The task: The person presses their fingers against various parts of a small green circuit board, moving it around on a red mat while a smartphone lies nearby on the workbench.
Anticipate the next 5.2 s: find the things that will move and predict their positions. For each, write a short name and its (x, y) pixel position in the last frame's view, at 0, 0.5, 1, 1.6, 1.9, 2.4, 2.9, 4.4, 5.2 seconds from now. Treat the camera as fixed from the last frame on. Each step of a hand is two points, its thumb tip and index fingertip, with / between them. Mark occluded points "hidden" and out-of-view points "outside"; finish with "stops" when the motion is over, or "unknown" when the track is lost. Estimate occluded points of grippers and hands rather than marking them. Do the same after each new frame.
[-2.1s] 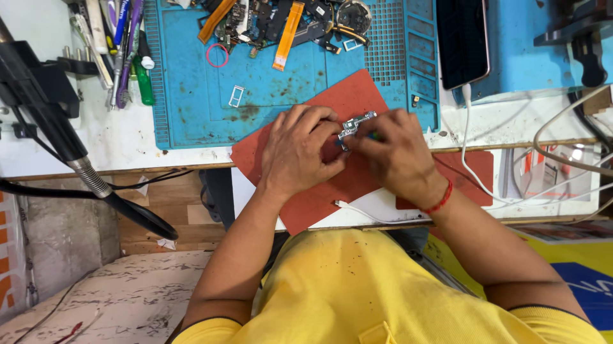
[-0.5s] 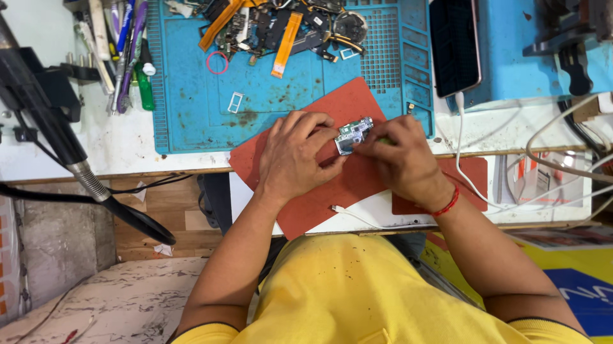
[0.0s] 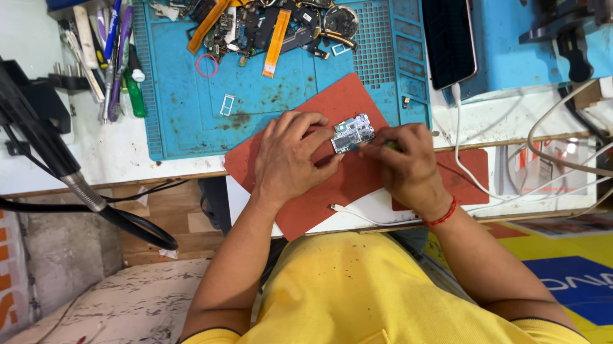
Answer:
green and blue cleaning brush: (391, 145) (381, 143) (381, 131) (387, 125) (385, 128) (394, 117) (388, 127) (353, 148) (351, 146)
right hand: (386, 146)/(366, 142) (378, 144)/(356, 137) (381, 142)/(360, 136) (385, 141)/(364, 133) (385, 143)/(366, 137) (386, 137)/(366, 129) (374, 143)/(355, 132) (359, 173)/(351, 142) (358, 168)/(344, 144)

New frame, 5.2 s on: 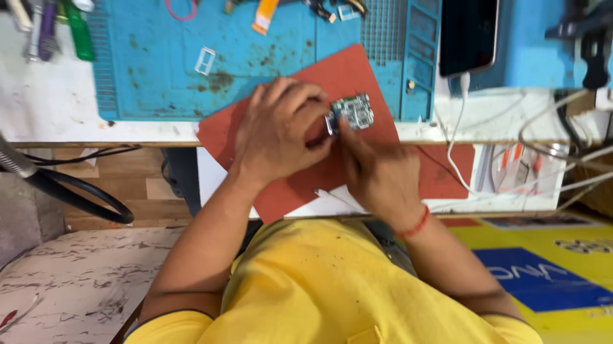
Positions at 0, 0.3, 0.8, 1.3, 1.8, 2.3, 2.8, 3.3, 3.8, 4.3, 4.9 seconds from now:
green and blue cleaning brush: (344, 127) (345, 128) (343, 132) (341, 131) (343, 139) (338, 140) (390, 124) (384, 124) (396, 124) (386, 119) (373, 112)
left hand: (324, 143)/(320, 115) (326, 144)/(321, 115) (326, 142)/(325, 115) (324, 146)/(322, 119) (325, 144)/(322, 122) (321, 144)/(321, 119) (325, 144)/(325, 120) (327, 141)/(326, 116) (326, 142)/(327, 116) (327, 143)/(327, 117) (327, 144)/(325, 101)
right hand: (347, 152)/(337, 124) (346, 150)/(336, 120) (348, 144)/(338, 112) (350, 147)/(338, 116) (357, 153)/(354, 130) (349, 157)/(341, 131) (401, 132)/(399, 121) (377, 129)/(356, 115) (389, 129)/(370, 118) (382, 121)/(371, 112) (365, 124)/(351, 114)

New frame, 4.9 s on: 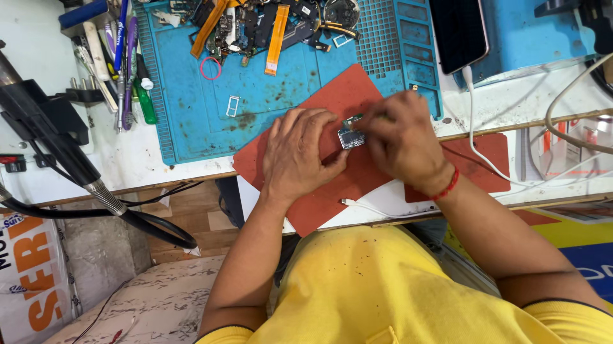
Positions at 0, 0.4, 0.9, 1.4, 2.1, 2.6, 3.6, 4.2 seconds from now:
green and blue cleaning brush: (378, 118) (378, 120) (379, 121) (382, 130) (397, 131) (404, 128) (402, 119) (386, 136)
left hand: (341, 153)/(330, 116) (343, 154)/(335, 127) (341, 153)/(335, 126) (341, 154)/(335, 130) stops
right hand: (374, 130)/(358, 123) (385, 132)/(362, 126) (372, 133)/(350, 131) (380, 141)/(358, 137) (393, 138)/(370, 133) (387, 136)/(368, 129) (390, 137)/(370, 130) (387, 138)/(363, 136)

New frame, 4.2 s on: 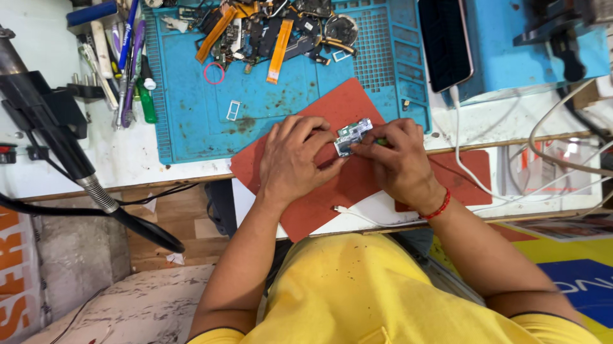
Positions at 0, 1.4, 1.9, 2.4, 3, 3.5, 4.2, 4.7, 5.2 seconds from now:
green and blue cleaning brush: (380, 141) hidden (399, 138) (384, 140) (382, 142) (378, 146) (378, 138) (376, 131) (390, 123)
right hand: (381, 144)/(358, 140) (386, 139)/(366, 136) (397, 145)/(374, 141) (385, 143)/(364, 138) (374, 150)/(357, 147) (370, 146)/(357, 147) (380, 145)/(355, 141) (368, 138)/(352, 139) (379, 132)/(360, 134)

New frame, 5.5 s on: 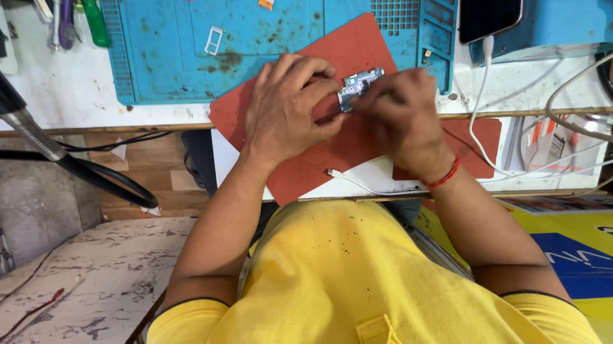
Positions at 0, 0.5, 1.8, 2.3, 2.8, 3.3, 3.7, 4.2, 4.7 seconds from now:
small green circuit board: (360, 88) (352, 98) (357, 91) (360, 94) (358, 95) stops
green and blue cleaning brush: (393, 97) (383, 84) (411, 94) (406, 100) (402, 92) (408, 87) (394, 97) (382, 84) (385, 88)
right hand: (382, 100)/(362, 97) (368, 94)/(352, 88) (401, 101)/(385, 97) (400, 106)/(378, 102) (385, 99)/(366, 96) (387, 99)/(367, 92) (382, 103)/(360, 98) (372, 97)/(350, 91) (375, 107)/(355, 101)

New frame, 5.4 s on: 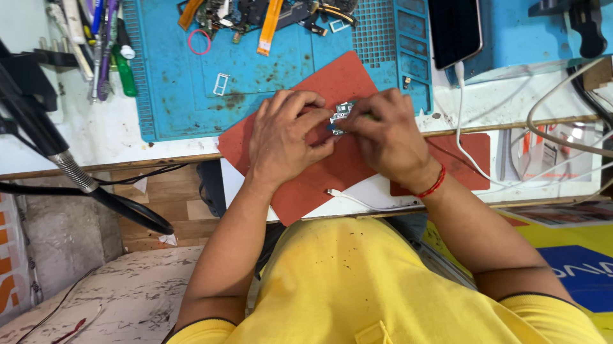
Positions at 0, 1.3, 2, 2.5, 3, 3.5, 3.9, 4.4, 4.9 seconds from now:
green and blue cleaning brush: (370, 117) (378, 117) (375, 126) (378, 124) (396, 103) (379, 102) (381, 127) (396, 130) (377, 127)
right hand: (364, 132)/(345, 127) (370, 130)/(351, 124) (361, 128)/(341, 122) (371, 130)/(351, 125) (381, 119)/(362, 113) (370, 122)/(350, 115) (382, 131)/(359, 124) (391, 134)/(368, 126) (374, 128)/(354, 121)

